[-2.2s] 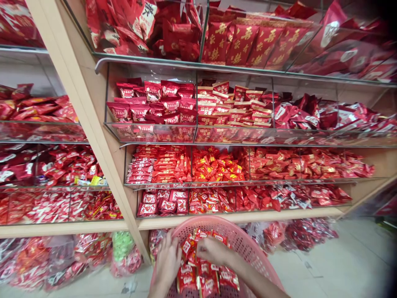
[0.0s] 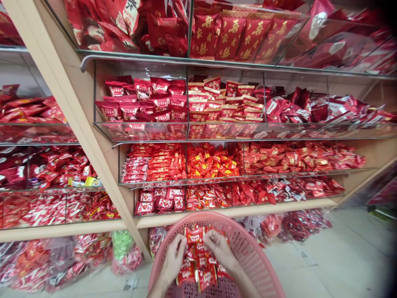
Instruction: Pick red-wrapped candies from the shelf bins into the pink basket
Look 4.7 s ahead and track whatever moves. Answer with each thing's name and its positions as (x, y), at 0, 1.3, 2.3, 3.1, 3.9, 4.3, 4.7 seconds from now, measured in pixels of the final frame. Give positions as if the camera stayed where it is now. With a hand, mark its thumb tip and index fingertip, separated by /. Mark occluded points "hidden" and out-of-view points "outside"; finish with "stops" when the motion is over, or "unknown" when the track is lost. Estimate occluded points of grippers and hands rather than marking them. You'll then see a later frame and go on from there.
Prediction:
pink plastic basket: (214, 262) (215, 265) (215, 266) (214, 261) (203, 252) (202, 253) (213, 260)
left hand: (186, 241)/(187, 247) (191, 244)/(191, 238) (183, 239)/(184, 234) (171, 238)/(172, 228) (172, 241)/(175, 227) stops
right hand: (203, 237)/(206, 243) (200, 239)/(201, 233) (208, 269)/(203, 264) (212, 259)/(204, 250) (202, 185)/(201, 190) (203, 185)/(204, 194) (205, 225)/(207, 227)

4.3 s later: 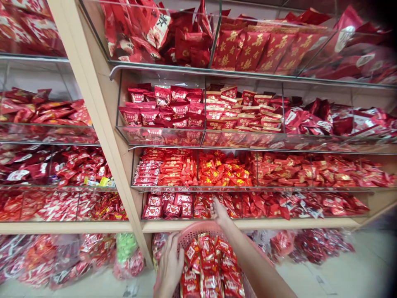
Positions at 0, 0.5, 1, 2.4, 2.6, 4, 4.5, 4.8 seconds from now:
pink plastic basket: (210, 265) (222, 275) (223, 279) (224, 280) (224, 281) (211, 269) (217, 273) (224, 277)
red-wrapped candy: hidden (214, 231) (216, 239) hidden hidden hidden hidden hidden
red-wrapped candy: hidden hidden hidden hidden hidden hidden (205, 210) (204, 240)
right hand: (212, 192)/(213, 201) (214, 235)/(216, 237) (220, 239)/(215, 235) (216, 271)/(212, 260) (211, 290)/(205, 264) (200, 198)/(203, 204) (208, 213)/(210, 218) (203, 249)/(206, 255)

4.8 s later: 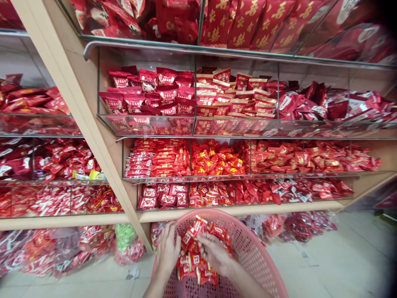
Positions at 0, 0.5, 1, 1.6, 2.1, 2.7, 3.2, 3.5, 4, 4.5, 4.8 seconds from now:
pink plastic basket: (217, 259) (217, 260) (217, 260) (217, 258) (216, 257) (206, 254) (206, 252) (208, 255) (216, 260) stops
red-wrapped candy: hidden hidden hidden hidden hidden hidden hidden (207, 200) (210, 213) (220, 247) (218, 245)
right hand: (197, 236)/(201, 240) (190, 265)/(193, 267) (189, 262)/(190, 265) (191, 257)/(191, 260) (200, 232)/(201, 239) (201, 185)/(202, 189) (203, 188)/(203, 188) (205, 193)/(208, 196) (216, 212)/(219, 218) (226, 244)/(232, 249) (225, 244)/(230, 250)

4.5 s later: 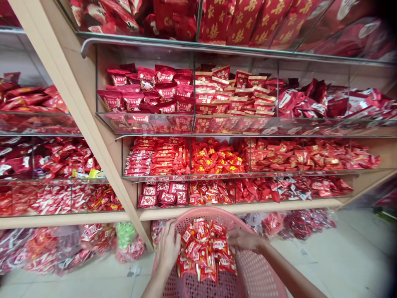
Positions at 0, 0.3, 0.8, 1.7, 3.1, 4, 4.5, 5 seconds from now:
pink plastic basket: (216, 258) (216, 258) (216, 259) (214, 257) (216, 257) (211, 252) stops
right hand: (225, 242)/(231, 246) (224, 241)/(229, 248) (220, 235)/(220, 226) (203, 222)/(199, 216) (216, 223)/(211, 220) (193, 193)/(195, 191) (195, 191)/(196, 190) (201, 187)/(202, 190)

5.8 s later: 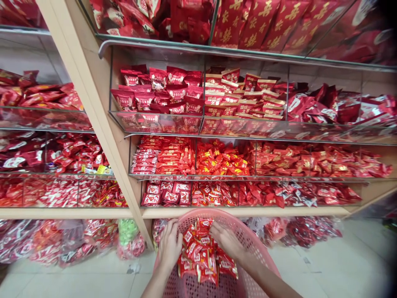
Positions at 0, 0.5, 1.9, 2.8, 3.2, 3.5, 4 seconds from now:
red-wrapped candy: hidden hidden hidden (199, 197) (206, 203) (202, 218) (191, 230)
right hand: (213, 233)/(208, 234) (215, 237)/(209, 236) (193, 192)/(194, 200) (196, 198)/(196, 201) (208, 203)/(208, 207) (209, 218)/(213, 222) (193, 229)/(194, 231)

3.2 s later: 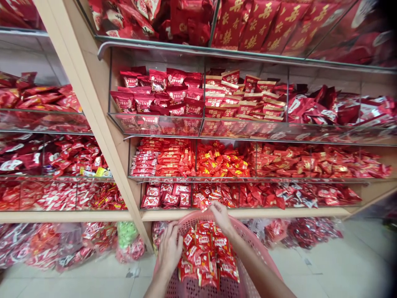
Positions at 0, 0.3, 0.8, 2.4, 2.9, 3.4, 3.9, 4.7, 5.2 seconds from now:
red-wrapped candy: (207, 205) (202, 221) (191, 232) hidden hidden hidden hidden hidden hidden
red-wrapped candy: hidden hidden hidden hidden (199, 197) (212, 216) (208, 224) (204, 223) (204, 224)
right hand: (209, 205)/(209, 210) (209, 220)/(213, 224) (194, 232)/(195, 234) (199, 204)/(195, 195) (199, 202)/(198, 193) (212, 218)/(213, 215) (207, 227)/(211, 226) (207, 225)/(209, 220) (209, 200)/(208, 197)

